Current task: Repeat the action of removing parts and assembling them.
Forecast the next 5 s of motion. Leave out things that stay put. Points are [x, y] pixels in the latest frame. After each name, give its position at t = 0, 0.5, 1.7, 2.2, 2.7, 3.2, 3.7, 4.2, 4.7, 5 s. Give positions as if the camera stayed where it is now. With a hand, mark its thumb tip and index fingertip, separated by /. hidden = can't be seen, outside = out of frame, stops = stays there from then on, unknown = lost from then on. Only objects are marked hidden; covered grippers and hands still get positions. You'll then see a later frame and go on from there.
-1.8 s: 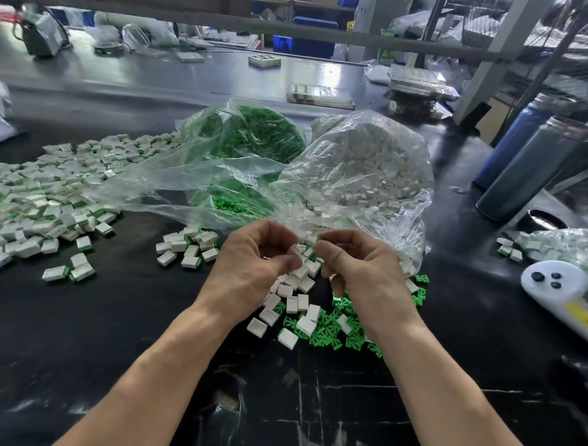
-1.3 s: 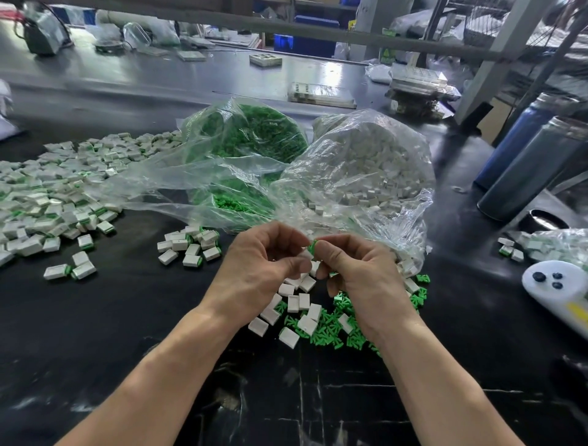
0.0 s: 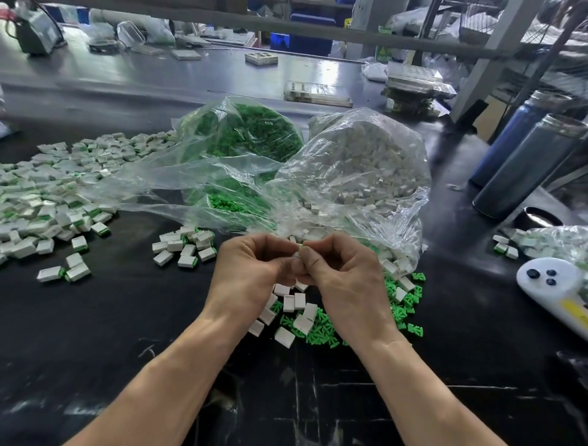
white plastic block: [297, 255] [298, 248] [302, 245] [304, 243] [298, 250] [299, 253] [321, 246] stops
small green plastic clip: [300, 246] hidden [308, 240] [311, 238] [306, 247] [306, 250] [328, 245] [328, 245] [329, 244] [326, 241]
left hand: [303, 261]/[299, 254] [302, 252]/[297, 252] [303, 251]/[306, 243] [298, 245]/[308, 242] [293, 254]/[300, 248] [291, 257]/[303, 252] [319, 250]/[321, 250] [331, 252]/[332, 252] [329, 250]/[330, 251] [328, 247]/[330, 248]
right hand: [302, 252]/[302, 257] [305, 246]/[305, 248] [315, 240]/[313, 241] [315, 243]/[316, 238] [306, 253]/[310, 251] [308, 258]/[308, 258] [335, 214]/[294, 264] [336, 231]/[299, 236] [333, 231]/[297, 243] [336, 231]/[299, 237]

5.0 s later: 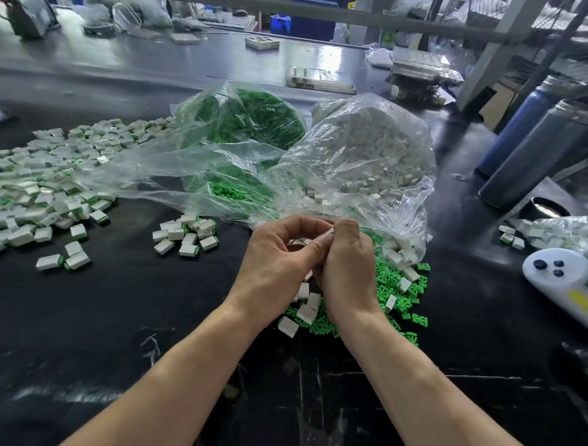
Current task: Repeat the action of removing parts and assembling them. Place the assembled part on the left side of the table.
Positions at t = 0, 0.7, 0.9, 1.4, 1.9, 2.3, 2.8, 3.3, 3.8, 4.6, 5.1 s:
white plastic block: [330, 233] [317, 223] [298, 236] hidden hidden hidden hidden hidden hidden hidden hidden
small green plastic clip: [331, 230] [323, 222] [303, 237] hidden hidden hidden hidden hidden hidden hidden hidden
white plastic block: [258, 316] [258, 316] [258, 316] [258, 316] [258, 316] [258, 316] [266, 307] [289, 260] [279, 241] hidden hidden
left hand: [333, 236]/[335, 237] [318, 227]/[319, 226] [301, 241]/[299, 234] [214, 227]/[215, 221] [280, 314]/[268, 272] [287, 273]/[282, 255] [272, 322]/[266, 298] [288, 267]/[293, 256] [285, 250]/[285, 236] [264, 248]/[260, 241] [278, 250]/[272, 244]
right hand: [341, 220]/[302, 226] [350, 198]/[310, 242] [331, 209]/[322, 227] [328, 236]/[323, 234] [295, 331]/[298, 284] [317, 257]/[315, 256] [275, 346]/[273, 307] [310, 252]/[314, 247] [307, 242]/[307, 243] [298, 276]/[293, 277] [286, 288]/[285, 277]

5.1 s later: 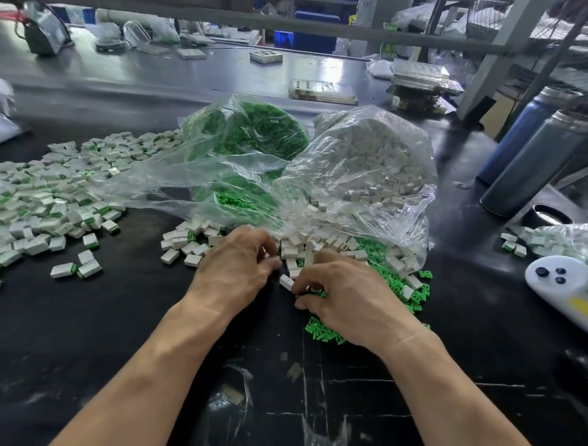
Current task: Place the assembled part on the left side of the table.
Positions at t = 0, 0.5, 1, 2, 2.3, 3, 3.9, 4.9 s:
white plastic block: [272, 257] [276, 247] [302, 244] [308, 244] [305, 241] [302, 241] [299, 250] [328, 249]
small green plastic clip: hidden hidden [316, 235] [313, 239] [311, 238] [309, 241] [302, 251] [336, 248]
left hand: [282, 258]/[277, 252] [280, 248]/[284, 235] [306, 250]/[312, 234] [315, 245]/[312, 245] [307, 244]/[309, 240] [301, 245]/[304, 243] [296, 252]/[301, 250] [329, 253]/[329, 253]
right hand: [290, 295]/[289, 285] [313, 249]/[314, 248] [319, 238]/[319, 234] [319, 242]/[318, 242] [316, 241]/[315, 240] [314, 246]/[312, 243] [306, 254]/[306, 254] [342, 215]/[305, 263]

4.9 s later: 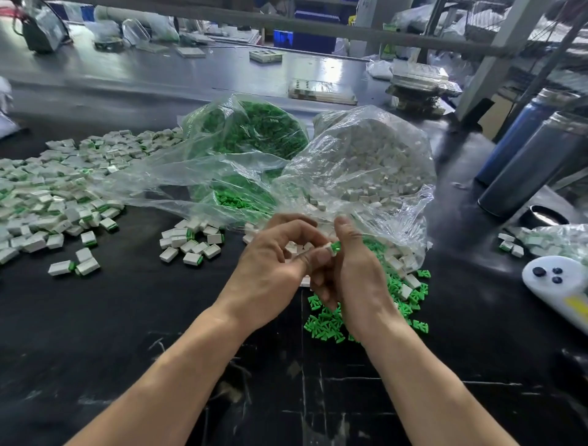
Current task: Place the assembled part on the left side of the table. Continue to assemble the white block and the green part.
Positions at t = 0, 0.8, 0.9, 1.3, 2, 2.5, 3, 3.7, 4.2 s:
white plastic block: [328, 247] [333, 246] [334, 246] [335, 244] [317, 233] [290, 245] hidden hidden hidden
small green plastic clip: [335, 246] [339, 245] [341, 246] [334, 242] [323, 234] hidden hidden hidden hidden
white plastic block: [284, 279] [284, 279] [284, 279] [284, 279] [284, 279] [284, 279] [284, 279] [279, 264] [292, 241]
left hand: [329, 251]/[328, 252] [331, 251]/[331, 251] [333, 251]/[332, 251] [338, 246]/[338, 246] [323, 238]/[319, 240] [292, 248]/[290, 248] [227, 233]/[221, 234] [289, 264]/[280, 261] [297, 241]/[296, 234]
right hand: [342, 214]/[304, 262] [342, 224]/[304, 240] [345, 224]/[307, 245] [342, 231]/[306, 238] [334, 221]/[322, 234] [315, 239]/[312, 240] [318, 233]/[335, 279] [307, 301]/[307, 288] [309, 293]/[315, 291]

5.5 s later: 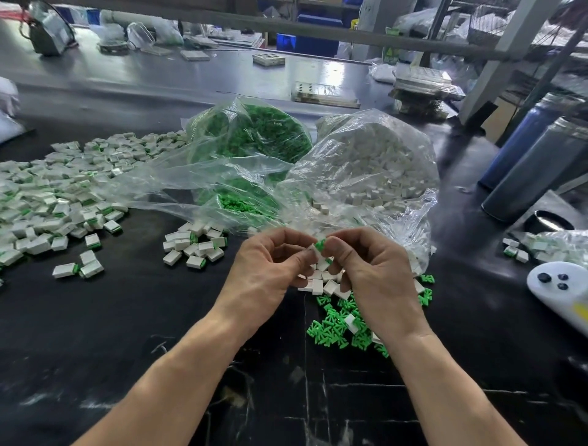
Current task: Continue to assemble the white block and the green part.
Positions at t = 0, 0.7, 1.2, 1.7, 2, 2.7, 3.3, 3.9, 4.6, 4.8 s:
white plastic block: [312, 251] [313, 249] [312, 248] [311, 247] [315, 242] [333, 247] [344, 250] [337, 248] [317, 237] [292, 244]
small green plastic clip: [320, 245] [320, 244] [316, 246] [315, 244] [320, 241] [340, 245] [348, 248] [342, 246] [323, 236] hidden
left hand: [317, 252]/[315, 246] [317, 253]/[319, 244] [315, 251]/[315, 252] [315, 250]/[317, 249] [316, 242]/[316, 242] [338, 252]/[337, 250] [348, 254]/[347, 253] [341, 252]/[341, 253] [322, 242]/[322, 236] [296, 248]/[293, 244]
right hand: [327, 241]/[327, 243] [322, 246]/[322, 246] [322, 247]/[321, 249] [319, 251]/[317, 256] [341, 232]/[320, 242] [347, 222]/[301, 253] [352, 240]/[313, 251] [350, 238]/[309, 248] [348, 222]/[326, 246] [338, 231]/[327, 250]

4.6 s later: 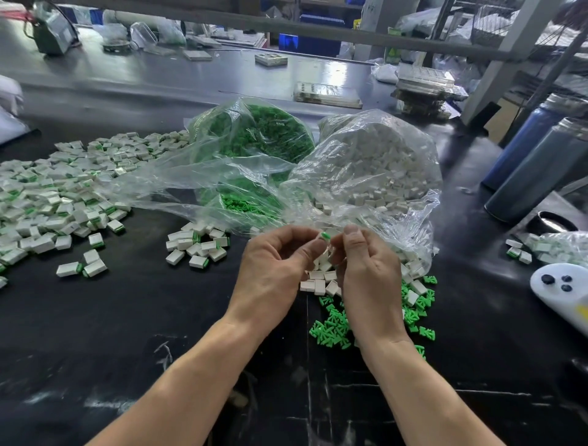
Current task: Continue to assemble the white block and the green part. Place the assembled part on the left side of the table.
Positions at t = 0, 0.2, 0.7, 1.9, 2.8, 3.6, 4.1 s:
white plastic block: [321, 237] [295, 244] hidden hidden hidden hidden hidden
white plastic block: hidden hidden hidden hidden [289, 249] [312, 250] [307, 253]
left hand: [325, 242]/[325, 236] [298, 248]/[296, 244] [215, 235]/[215, 227] [272, 241]/[262, 236] [296, 252]/[283, 253] [323, 260]/[314, 246] [318, 259]/[312, 252]
right hand: [351, 223]/[329, 247] [341, 231]/[330, 251] [336, 238]/[328, 259] [329, 283]/[332, 285] [314, 284]/[322, 287] [323, 244]/[324, 240] [317, 252]/[319, 248]

